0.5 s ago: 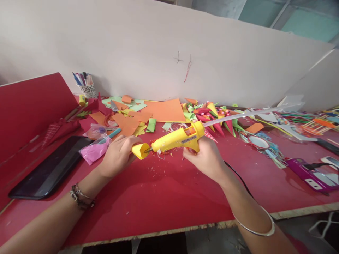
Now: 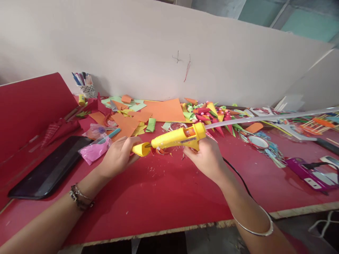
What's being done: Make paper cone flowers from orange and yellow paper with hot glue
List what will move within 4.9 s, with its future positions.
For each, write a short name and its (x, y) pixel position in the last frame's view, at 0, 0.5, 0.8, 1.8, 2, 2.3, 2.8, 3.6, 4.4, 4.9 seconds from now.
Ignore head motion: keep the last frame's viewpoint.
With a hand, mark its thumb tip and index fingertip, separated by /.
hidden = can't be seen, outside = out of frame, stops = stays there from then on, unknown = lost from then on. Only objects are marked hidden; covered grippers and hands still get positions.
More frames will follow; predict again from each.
yellow hot glue gun: (179, 138) (179, 138) (180, 139) (178, 140) (177, 140) (175, 144) (174, 144) (177, 139) (173, 144) (176, 141)
left hand: (141, 149)/(141, 143) (138, 149)/(140, 144) (139, 152)/(140, 149) (145, 154)/(142, 155) (146, 154)/(142, 154) (146, 152)/(144, 149) (148, 154)/(145, 151) (146, 152)/(142, 151) (140, 146)/(141, 145) (135, 142)/(139, 141)
right hand: (189, 145)/(184, 135) (187, 142)/(186, 136) (188, 142)/(186, 136) (187, 144)/(184, 141) (187, 144)/(182, 140) (181, 147)/(181, 139) (181, 149)/(180, 140) (185, 147)/(181, 140) (183, 151)/(176, 139) (186, 147)/(182, 138)

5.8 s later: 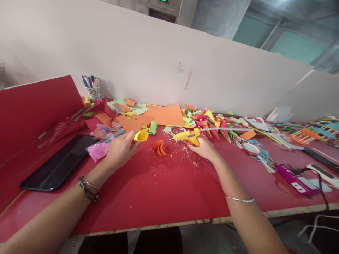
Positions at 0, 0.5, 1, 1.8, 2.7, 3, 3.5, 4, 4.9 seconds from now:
yellow paper cone: (141, 136) (142, 134) (140, 133) (144, 137) (153, 150) stops
left hand: (139, 140)/(137, 139) (141, 140)/(137, 140) (141, 139)/(137, 141) (145, 144)/(140, 145) (153, 156)/(149, 156) (153, 156)/(148, 155) stops
right hand: (190, 144)/(189, 139) (191, 148)/(191, 138) (176, 164)/(173, 141) (162, 152)/(158, 147) (169, 145)/(166, 142) (167, 148)/(165, 143) (164, 151)/(164, 144) (165, 149)/(164, 143) (167, 152)/(165, 145)

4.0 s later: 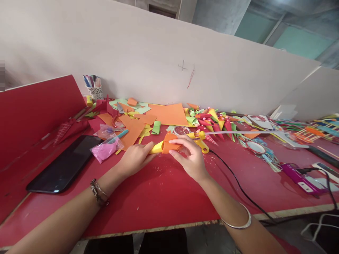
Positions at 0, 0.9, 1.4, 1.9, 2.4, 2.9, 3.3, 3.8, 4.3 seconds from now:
curled orange paper petals: (169, 143) (169, 145) (167, 147) (167, 147) (167, 150) (167, 153) (169, 150) stops
left hand: (156, 154)/(150, 152) (157, 154)/(151, 153) (156, 155)/(153, 153) (155, 156)/(154, 153) (156, 156)/(154, 155) (155, 157)/(154, 156) (156, 157)/(154, 156) (155, 158)/(153, 158) (157, 160)/(155, 159)

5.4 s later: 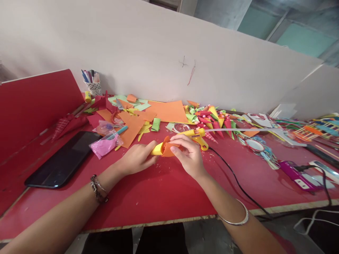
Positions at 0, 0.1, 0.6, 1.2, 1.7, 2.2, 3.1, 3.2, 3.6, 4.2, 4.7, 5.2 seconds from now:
curled orange paper petals: (168, 147) (168, 148) (168, 148) (167, 148) (167, 148) (177, 136) (171, 142) (172, 142) (169, 145) stops
left hand: (155, 156)/(153, 155) (156, 155)/(153, 155) (158, 156)/(154, 154) (156, 153)/(152, 152) (162, 158)/(156, 153) (159, 154)/(153, 150) (160, 153)/(153, 149) (161, 154)/(153, 150) (164, 158)/(154, 150) (165, 156)/(156, 147) (165, 159)/(155, 150) (164, 160)/(156, 151)
right hand: (171, 148)/(168, 147) (171, 146)/(168, 146) (172, 143)/(170, 141) (172, 143)/(170, 140) (172, 144)/(168, 145) (182, 138)/(179, 130) (177, 143)/(176, 134) (177, 142)/(176, 133) (175, 143)/(171, 137) (171, 147)/(168, 137) (172, 146)/(171, 135) (172, 146)/(171, 138)

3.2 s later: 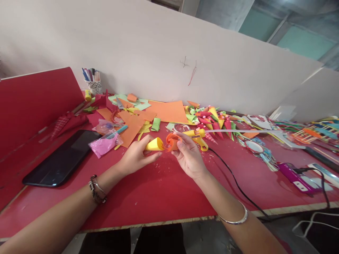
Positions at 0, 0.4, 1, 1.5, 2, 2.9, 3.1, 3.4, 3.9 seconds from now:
yellow paper cone: (155, 145) (156, 146) (155, 143) (156, 146) (156, 147) (156, 147) (156, 148) (156, 150) (155, 152)
curled orange paper petals: (172, 143) (169, 145) (167, 144) (167, 143) (168, 144) (168, 147) (168, 147) (167, 148) (168, 152)
left hand: (161, 154)/(153, 149) (164, 158)/(154, 150) (165, 157)/(155, 147) (164, 160)/(155, 150) (164, 160)/(156, 151) (160, 154)/(155, 151) (160, 154)/(154, 151) (157, 154)/(153, 152) (154, 157)/(155, 156)
right hand: (177, 143)/(176, 134) (175, 143)/(171, 137) (171, 147)/(169, 137) (172, 146)/(171, 136) (172, 146)/(171, 138) (169, 151)/(169, 144) (169, 151)/(168, 145) (169, 149)/(168, 144) (167, 154)/(163, 150)

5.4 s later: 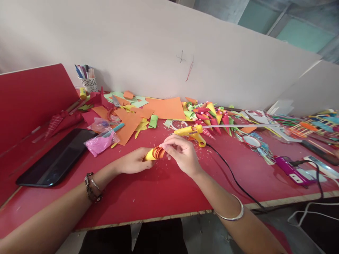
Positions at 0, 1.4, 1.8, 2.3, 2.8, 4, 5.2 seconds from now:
yellow paper cone: (150, 155) (152, 153) (151, 154) (156, 149) (157, 146) (156, 144) (161, 150)
curled orange paper petals: (158, 152) (158, 150) (155, 153) (161, 145) (164, 142) (166, 141) (165, 139)
left hand: (153, 164)/(149, 163) (160, 159)/(161, 156) (157, 154)/(154, 154) (161, 157)/(159, 146) (158, 154)/(157, 150) (154, 142)/(146, 155) (153, 151)/(162, 149)
right hand: (164, 147)/(161, 149) (162, 154)/(160, 142) (162, 153)/(158, 152) (169, 143)/(168, 143) (173, 138)/(172, 137) (173, 139)/(171, 137) (160, 150)/(161, 144)

